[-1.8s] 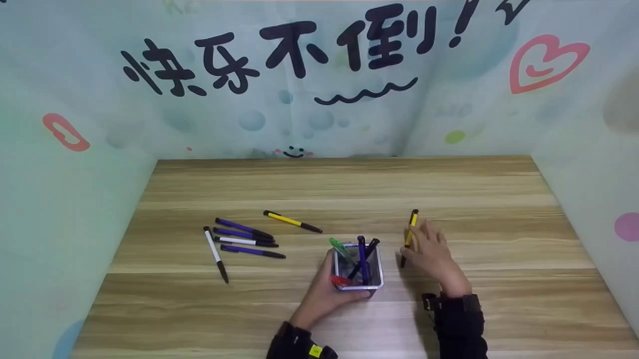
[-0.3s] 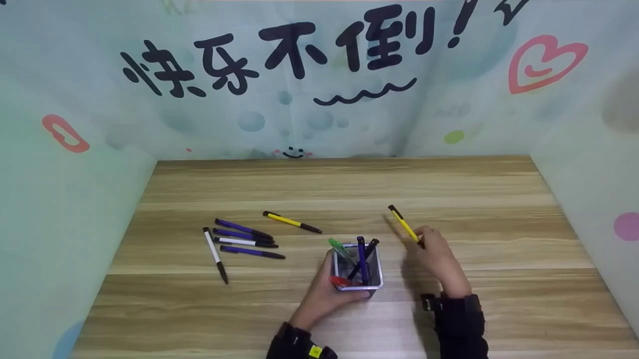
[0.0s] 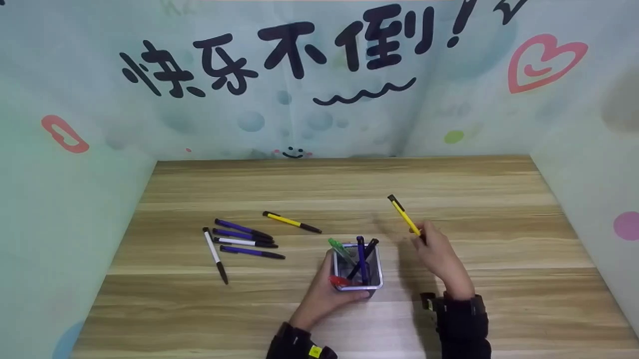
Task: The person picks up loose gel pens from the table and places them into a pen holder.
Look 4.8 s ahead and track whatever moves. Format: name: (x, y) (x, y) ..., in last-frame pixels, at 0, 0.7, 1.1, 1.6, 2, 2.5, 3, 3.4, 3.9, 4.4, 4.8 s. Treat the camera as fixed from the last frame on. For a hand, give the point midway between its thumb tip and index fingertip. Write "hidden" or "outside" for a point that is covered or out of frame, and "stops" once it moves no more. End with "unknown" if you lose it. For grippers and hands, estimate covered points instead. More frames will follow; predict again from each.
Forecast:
yellow pen with black grip: (407, 219) (430, 218) (398, 234) (364, 255) (357, 263) (348, 274) stops
left hand: (355, 264) (355, 264) (355, 263) (355, 263) (356, 262) (355, 262) (355, 263) (355, 263) (355, 263) (352, 259) (318, 249)
right hand: (411, 227) (409, 225) (379, 237) (361, 248) (349, 247) (362, 234) (372, 227) (362, 236) (362, 252) (363, 262) (362, 262)

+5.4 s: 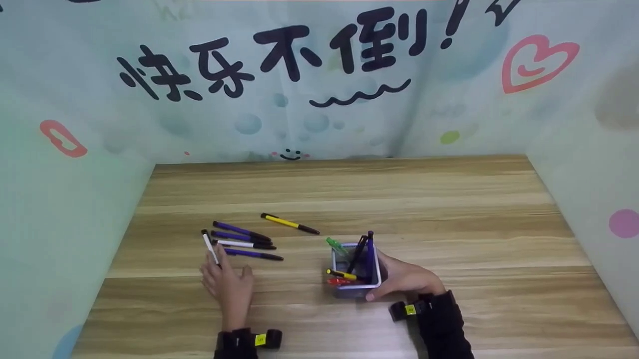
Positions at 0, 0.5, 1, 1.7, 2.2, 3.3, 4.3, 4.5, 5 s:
white pen with black grip: (214, 256) (215, 255) (221, 261) (208, 260) (214, 254) (280, 261) (330, 268) (330, 268) (339, 268)
left hand: (231, 247) (227, 250) (218, 252) (196, 256) (216, 244) (278, 249) (330, 259) (329, 258) (341, 259)

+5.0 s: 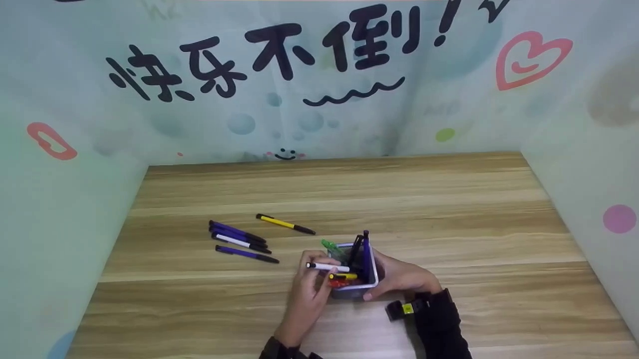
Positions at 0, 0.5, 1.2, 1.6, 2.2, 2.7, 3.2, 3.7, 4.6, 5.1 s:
purple pen with black grip: (247, 254) (247, 254) (247, 254) (247, 254) (247, 254) (248, 256) (251, 264) (253, 270) (245, 272) (263, 264)
left hand: (337, 259) (326, 254) (321, 252) (259, 238) (236, 244) (239, 249) (241, 253) (243, 254) (230, 247) (254, 243)

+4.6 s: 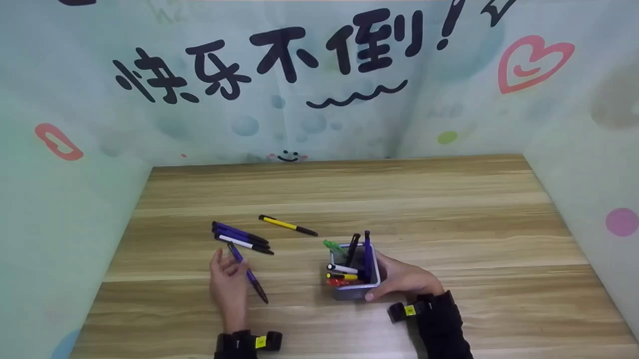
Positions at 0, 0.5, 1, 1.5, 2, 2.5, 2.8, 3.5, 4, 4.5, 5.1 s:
purple pen with black grip: (248, 272) (265, 265) (282, 264) (331, 279) (371, 267) (367, 264) (377, 275) (369, 281) (372, 280) (369, 276) (367, 277)
left hand: (232, 248) (256, 243) (271, 242) (325, 263) (377, 263) (371, 259) (376, 267) (374, 275) (373, 273) (370, 266) (294, 234)

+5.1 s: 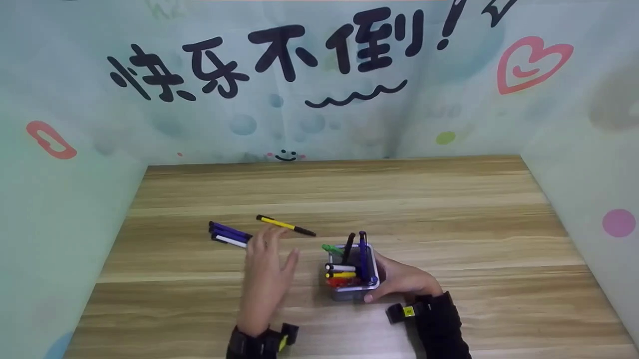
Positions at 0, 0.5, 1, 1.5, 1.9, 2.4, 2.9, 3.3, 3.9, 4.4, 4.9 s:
white pen with black grip: (238, 243) (238, 243) (240, 244) (238, 246) (232, 249) (231, 250) (239, 255) (239, 255) (235, 231) (259, 247) (299, 259)
purple pen with black grip: (238, 238) (238, 238) (238, 238) (239, 242) (237, 251) (240, 245) (241, 246) stops
left hand: (292, 234) (259, 240) (259, 241) (258, 243) (254, 247) (247, 254) (244, 258) (244, 257) (238, 229) (259, 231) (292, 244)

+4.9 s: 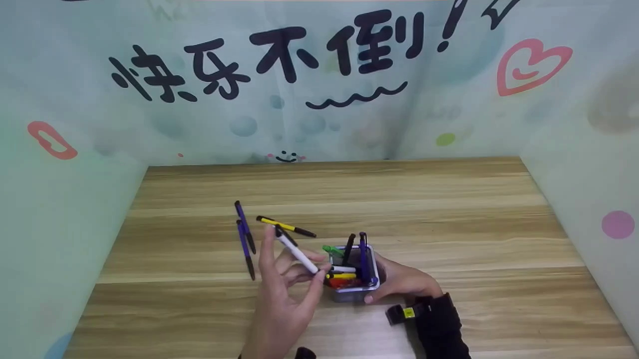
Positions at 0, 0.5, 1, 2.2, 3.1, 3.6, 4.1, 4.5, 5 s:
white pen with black grip: (303, 258) (331, 263) (339, 270) (335, 274) hidden hidden (337, 276) stops
left hand: (293, 245) (328, 249) (336, 250) (337, 245) (349, 258) (347, 252) (276, 226) (258, 239) (260, 246)

